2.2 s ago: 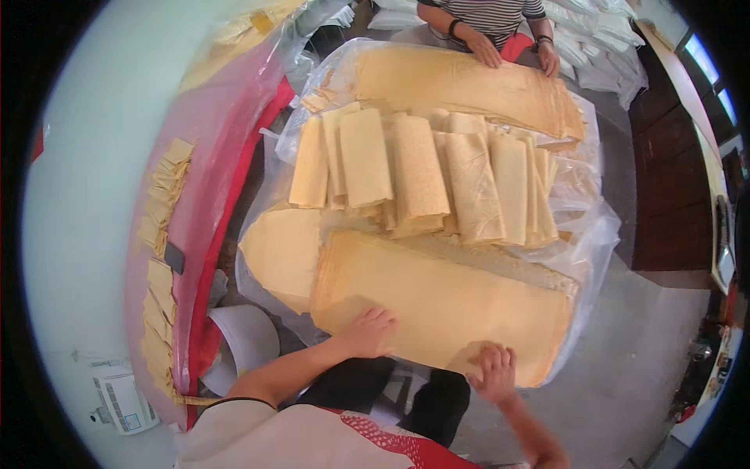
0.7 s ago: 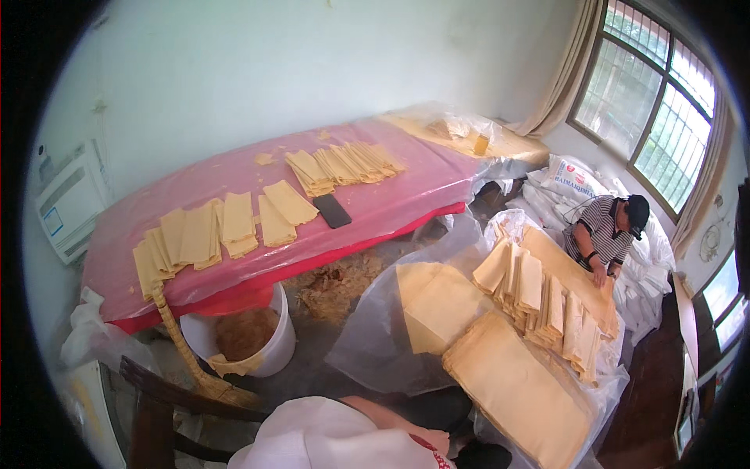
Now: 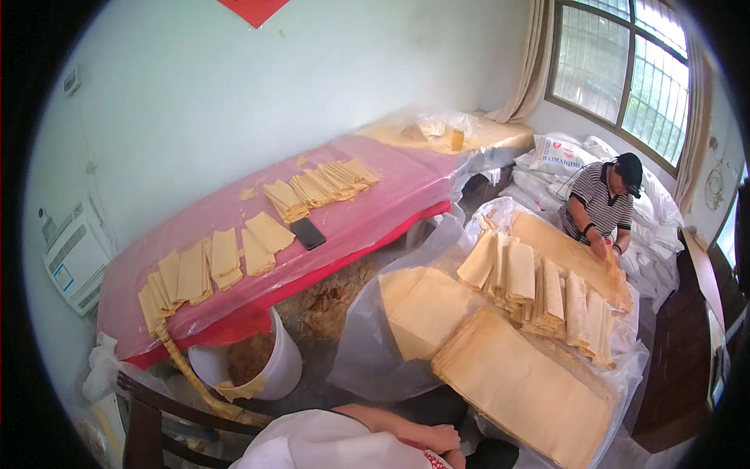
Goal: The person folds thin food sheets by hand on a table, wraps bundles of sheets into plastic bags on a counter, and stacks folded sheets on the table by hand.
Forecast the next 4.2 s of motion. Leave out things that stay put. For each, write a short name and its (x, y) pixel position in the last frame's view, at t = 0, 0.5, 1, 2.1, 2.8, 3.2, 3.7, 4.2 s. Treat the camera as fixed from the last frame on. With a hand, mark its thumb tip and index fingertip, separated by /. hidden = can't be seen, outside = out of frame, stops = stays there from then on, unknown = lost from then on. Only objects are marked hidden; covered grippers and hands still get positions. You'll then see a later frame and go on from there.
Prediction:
left hand: (444, 451)/(445, 448) (439, 450)/(443, 450) (446, 449)/(451, 446) (459, 455)/(462, 451) (457, 451)/(461, 449) (459, 447)/(463, 446) (477, 428)/(484, 426) unknown
right hand: (447, 431)/(455, 429) (426, 449)/(431, 452) (438, 452)/(445, 446) (314, 432)/(324, 420) (277, 423)/(283, 399) unknown

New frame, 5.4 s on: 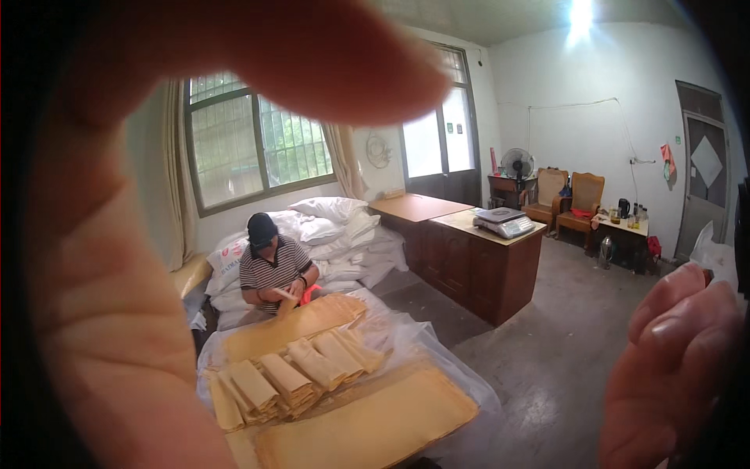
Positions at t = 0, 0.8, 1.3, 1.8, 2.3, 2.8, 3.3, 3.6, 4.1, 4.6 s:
left hand: (299, 262)/(249, 147) outside/(291, 468) outside outside (289, 455)/(288, 452) outside (322, 452)/(335, 450) (332, 423)/(341, 418) (308, 446)/(317, 442) (308, 466)/(315, 463)
right hand: (649, 357)/(653, 289) (335, 459)/(326, 448) outside outside (308, 453)/(309, 454) (297, 463)/(291, 450) outside/(343, 467) (354, 454)/(348, 449) (378, 466)/(381, 457) (423, 448)/(427, 438)

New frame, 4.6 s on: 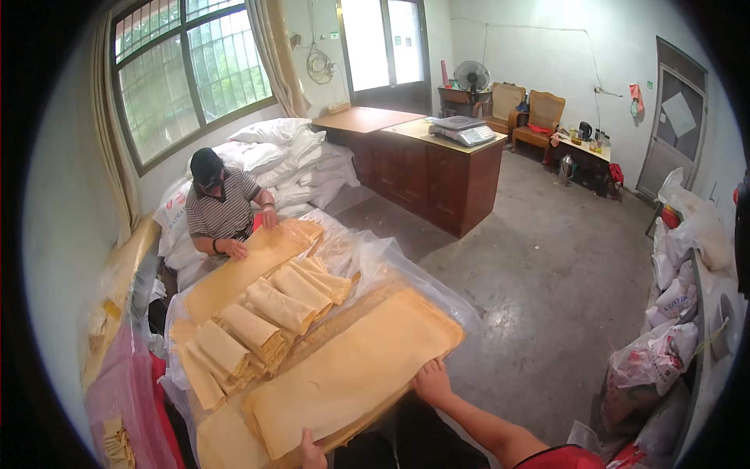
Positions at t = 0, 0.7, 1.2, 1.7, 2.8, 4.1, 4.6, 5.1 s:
long tofu skin sheet with small hole: (357, 369) (356, 367) (367, 357) (377, 343) (368, 350) (374, 342) stops
left hand: (303, 428)/(309, 421) (388, 432)/(389, 431) (405, 351)/(398, 349) (336, 365)/(338, 362) (394, 402)/(377, 395) (343, 381)/(345, 383) (362, 385)/(353, 380) (331, 361)/(324, 369)
right hand: (415, 381)/(417, 369) (419, 349)/(420, 331) (413, 358)/(418, 341) (414, 356)/(418, 337) (388, 382)/(382, 370) (369, 393)/(370, 375) (367, 390)/(369, 377) (348, 384)/(350, 361)

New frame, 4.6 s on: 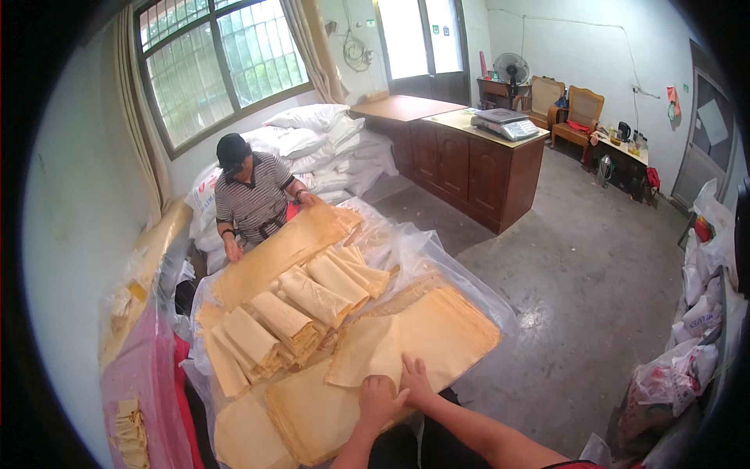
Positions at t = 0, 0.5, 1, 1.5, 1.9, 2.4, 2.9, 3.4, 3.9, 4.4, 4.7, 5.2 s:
long tofu skin sheet with small hole: (408, 340) (411, 339) (395, 344) (392, 350) (395, 350) (403, 343) (411, 354) (387, 361) (380, 372) (383, 370) (372, 381) (375, 384)
tapered tofu skin scrap: (250, 434) (250, 434) (250, 434) (250, 434) (250, 434) (250, 434) (250, 434) (250, 434) (250, 434) (201, 466) (195, 417) (337, 401)
left hand: (394, 384)/(385, 378) (364, 358)/(356, 365) (372, 386)/(368, 384) (388, 394)/(381, 381) (392, 398)/(385, 389) (409, 410)/(396, 392) (411, 418)/(396, 398) (373, 434)/(358, 416) (264, 460)/(240, 459) (242, 447)/(238, 445) (274, 409)/(268, 398) (388, 421)/(379, 405)
right hand: (397, 387)/(400, 374) (379, 381)/(382, 357) (378, 375)/(381, 352) (368, 375)/(367, 356) (357, 407)/(353, 393) (383, 468)/(376, 461) (373, 405)/(373, 390) (451, 329)/(450, 331) (467, 348)/(466, 351) (454, 372)/(453, 368) (443, 386)/(442, 383) (444, 378)/(444, 371)

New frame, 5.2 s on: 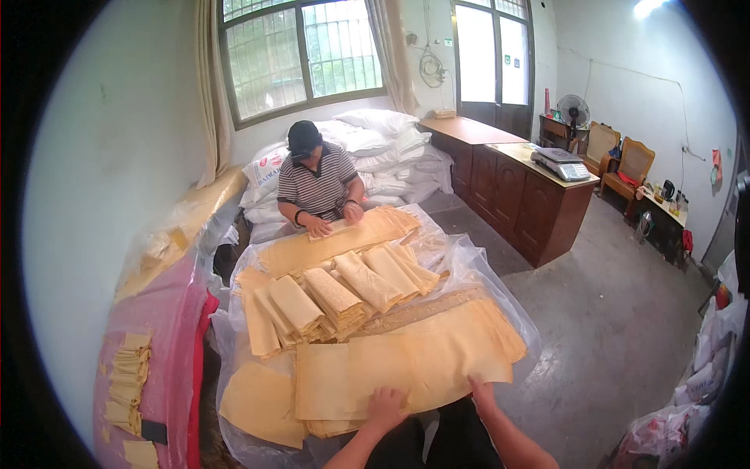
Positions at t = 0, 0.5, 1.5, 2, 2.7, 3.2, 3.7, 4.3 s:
long tofu skin sheet with small hole: (404, 373) (381, 376) (367, 379) (367, 372) (392, 373) (393, 372) (392, 373) (400, 391)
left hand: (408, 410)/(404, 392) (417, 408)/(419, 393) (313, 416)/(298, 405) (357, 408)/(341, 394) (390, 407)/(390, 389) (406, 413)/(395, 391) (384, 374)/(376, 358) (404, 433)/(406, 418)
right hand: (469, 379)/(470, 374) (445, 375)/(452, 362) (386, 418)/(376, 392) (390, 403)/(384, 387) (401, 404)/(397, 389) (399, 382)/(392, 366) (401, 372)/(401, 353) (431, 407)/(432, 399)

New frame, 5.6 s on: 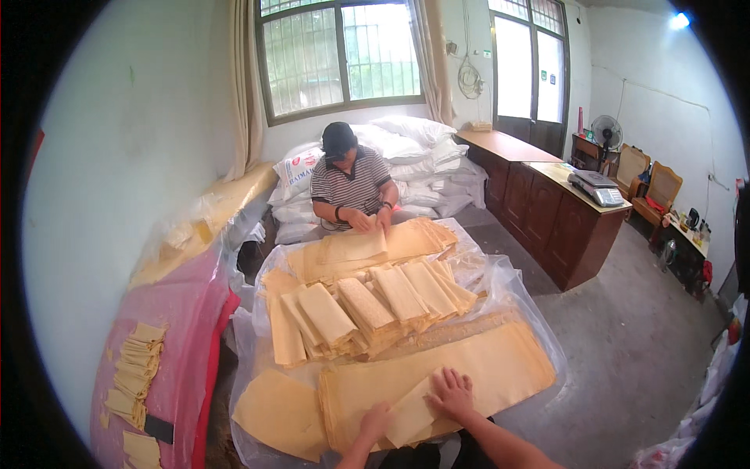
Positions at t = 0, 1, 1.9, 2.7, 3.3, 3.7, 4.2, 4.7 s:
long tofu skin sheet with small hole: (420, 408) (331, 313) stops
ragged tofu skin scrap: (280, 412) (280, 412) (279, 408) (419, 391) stops
left hand: (394, 413)/(387, 410) (323, 428)/(308, 414) (280, 444)/(278, 432) (428, 430)/(427, 417) (345, 423)/(334, 415) (334, 417)/(329, 413) (335, 415)/(330, 413) (342, 433)/(340, 438)
right hand: (432, 395)/(439, 374) (446, 391)/(452, 374) (448, 404)/(452, 386) (460, 390)/(457, 389) (476, 399)/(482, 376) (430, 419)/(427, 403) (424, 424)/(423, 406) (423, 425)/(423, 406)

